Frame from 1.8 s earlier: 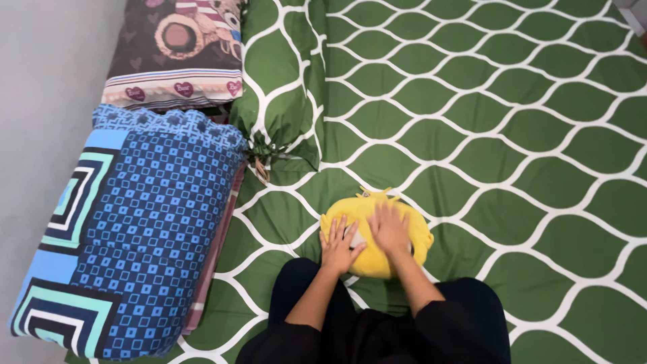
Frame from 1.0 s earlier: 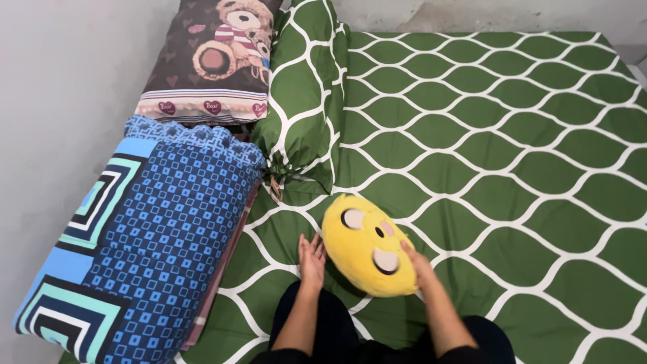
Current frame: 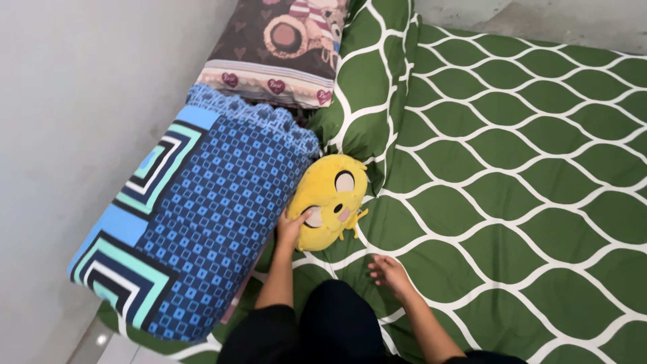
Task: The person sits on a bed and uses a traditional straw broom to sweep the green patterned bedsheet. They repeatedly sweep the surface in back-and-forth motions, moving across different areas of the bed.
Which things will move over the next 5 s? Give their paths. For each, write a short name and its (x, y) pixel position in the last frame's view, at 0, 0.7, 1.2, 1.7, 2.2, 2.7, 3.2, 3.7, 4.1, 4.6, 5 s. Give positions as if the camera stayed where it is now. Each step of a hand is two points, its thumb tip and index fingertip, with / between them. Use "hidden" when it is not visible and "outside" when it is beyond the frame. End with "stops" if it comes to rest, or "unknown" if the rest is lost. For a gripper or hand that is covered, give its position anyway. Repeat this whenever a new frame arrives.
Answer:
yellow cartoon-face plush cushion: (330, 202) (305, 205) stops
straw broom: hidden outside outside outside outside outside (554, 232) (537, 228) (534, 245) (510, 227) (501, 210)
left hand: (312, 212)/(298, 197) (431, 347)/(451, 324) outside outside (476, 353)/(474, 325) (522, 337)/(513, 288) (541, 275)/(547, 268) (538, 280)/(535, 286) (536, 276)/(523, 253) (512, 259)/(497, 247) (486, 270)/(473, 262)
right hand: (375, 255)/(370, 256) (481, 310)/(488, 306) outside outside outside (543, 322)/(557, 315) (434, 329)/(442, 329) (454, 331)/(465, 332) (484, 349)/(479, 337) (492, 295)/(491, 294) (459, 295)/(463, 293)

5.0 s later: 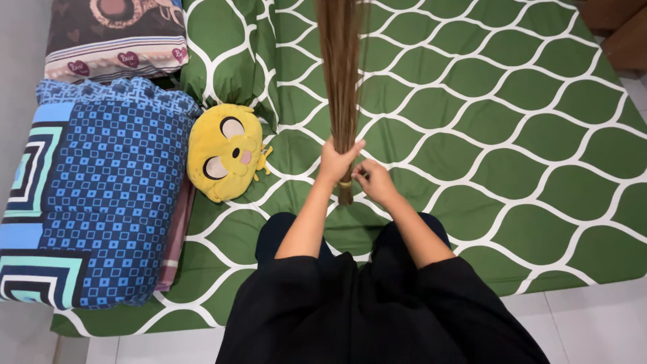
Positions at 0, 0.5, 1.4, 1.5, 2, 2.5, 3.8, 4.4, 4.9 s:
straw broom: (342, 81) (295, 89) (257, 109) (262, 133) (489, 203) (403, 174) (402, 93) (533, 100) (438, 85)
left hand: (361, 144)/(353, 143) (345, 147)/(342, 153) (327, 175)/(316, 162) (299, 194)/(286, 181) (268, 225)/(241, 220) (342, 192)/(330, 173) (350, 177)/(337, 156) (338, 134)/(330, 121) (335, 114)/(326, 101)
right hand: (353, 176)/(357, 173) (392, 171)/(377, 175) (337, 194)/(339, 170) (359, 189)/(358, 167) (541, 255)/(570, 270) (441, 211)/(459, 215) (406, 143)/(404, 152) (512, 114)/(502, 138) (448, 117)/(447, 126)

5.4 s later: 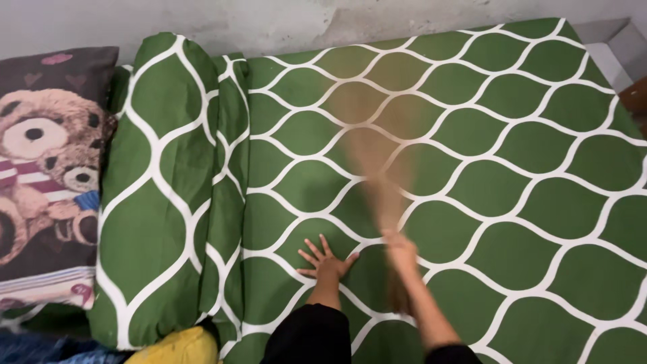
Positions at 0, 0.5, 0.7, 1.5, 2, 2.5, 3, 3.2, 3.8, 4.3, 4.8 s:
straw broom: (381, 182) (547, 172) (436, 140) (567, 163) (585, 231) (423, 306) (543, 335) (372, 328) outside outside outside
left hand: (359, 254)/(318, 235) (357, 249)/(319, 237) (357, 249)/(319, 237) (359, 251)/(323, 238) (356, 245)/(317, 234) (341, 250)/(313, 234) outside outside outside outside outside
right hand: (389, 231)/(387, 230) (515, 198)/(509, 216) (411, 177)/(404, 182) (495, 171)/(495, 188) (562, 291)/(576, 306) outside outside outside outside outside outside

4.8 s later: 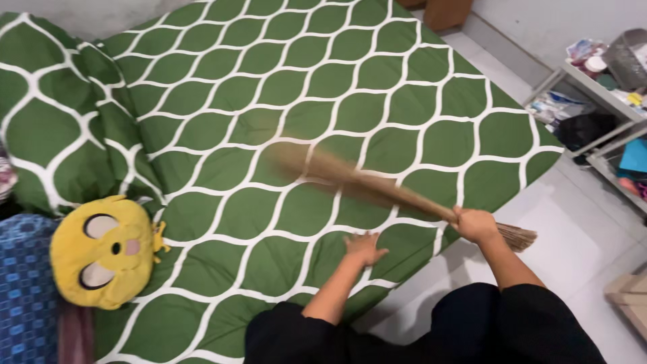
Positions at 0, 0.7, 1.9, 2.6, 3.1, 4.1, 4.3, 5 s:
straw broom: (389, 192) (376, 154) (313, 301) (290, 295) (471, 110) (448, 120) (403, 169) (363, 117)
left hand: (387, 253)/(376, 232) (393, 276)/(398, 243) (348, 303)/(331, 302) (338, 282)/(320, 277) (366, 256)/(345, 241) (387, 256)/(381, 244) (386, 262)/(378, 247) (381, 238)/(372, 231)
right hand: (453, 222)/(458, 212) (440, 190)/(446, 185) (354, 258)/(346, 246) (334, 248)/(325, 238) (475, 146)/(488, 149) (482, 177)/(488, 175) (453, 196)/(463, 191) (418, 176)/(421, 158)

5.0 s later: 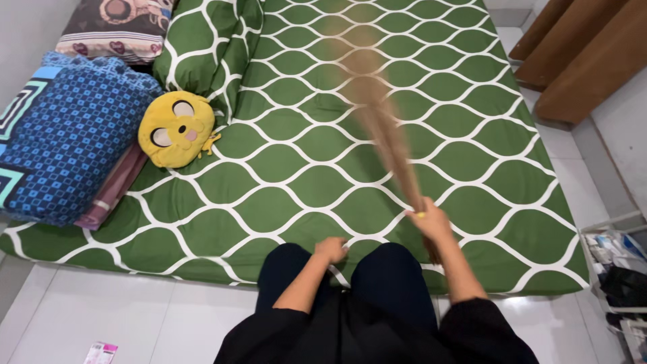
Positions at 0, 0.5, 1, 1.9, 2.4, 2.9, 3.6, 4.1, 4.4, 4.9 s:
straw broom: (386, 136) (505, 199) (402, 195) (511, 246) (356, 155) (504, 182) (382, 171) (363, 134) (306, 178) (434, 108)
left hand: (348, 249)/(346, 240) (343, 243)/(340, 236) (347, 241)/(346, 233) (354, 232)/(351, 222) (341, 235)/(337, 223) (308, 235)/(301, 224) (306, 227)/(299, 216) (304, 236)/(298, 234) (299, 226)/(296, 228) (309, 202)/(301, 187)
right hand: (405, 212)/(420, 200) (488, 238)/(497, 254) (426, 245)/(438, 251) (495, 290)/(504, 305) (394, 202)/(405, 201) (488, 206)/(493, 230) (404, 208)/(415, 211) (374, 181)/(383, 188) (345, 204)/(358, 203) (405, 134)/(403, 152)

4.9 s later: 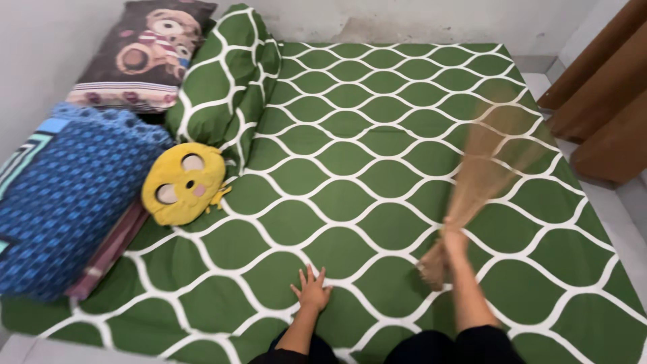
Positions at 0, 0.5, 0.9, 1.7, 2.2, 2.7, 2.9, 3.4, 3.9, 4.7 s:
straw broom: (475, 187) (424, 196) (442, 167) (435, 110) (438, 114) (349, 94) (361, 93) (513, 120) (580, 233) (582, 321)
left hand: (334, 286)/(325, 266) (354, 243)/(334, 214) (357, 205)/(324, 195) (356, 196)/(321, 188) (355, 199)/(323, 191) (351, 200)/(319, 192) (352, 203)/(320, 196) (350, 202)/(316, 192) (336, 206)/(318, 192) (354, 313)/(337, 294)
right hand: (443, 214)/(440, 231) (446, 234)/(455, 241) (426, 204)/(423, 219) (427, 138)/(428, 144) (440, 132)/(454, 144) (367, 119)/(372, 122) (381, 119)/(388, 125) (502, 145)/(511, 159) (563, 264)/(570, 290) outside

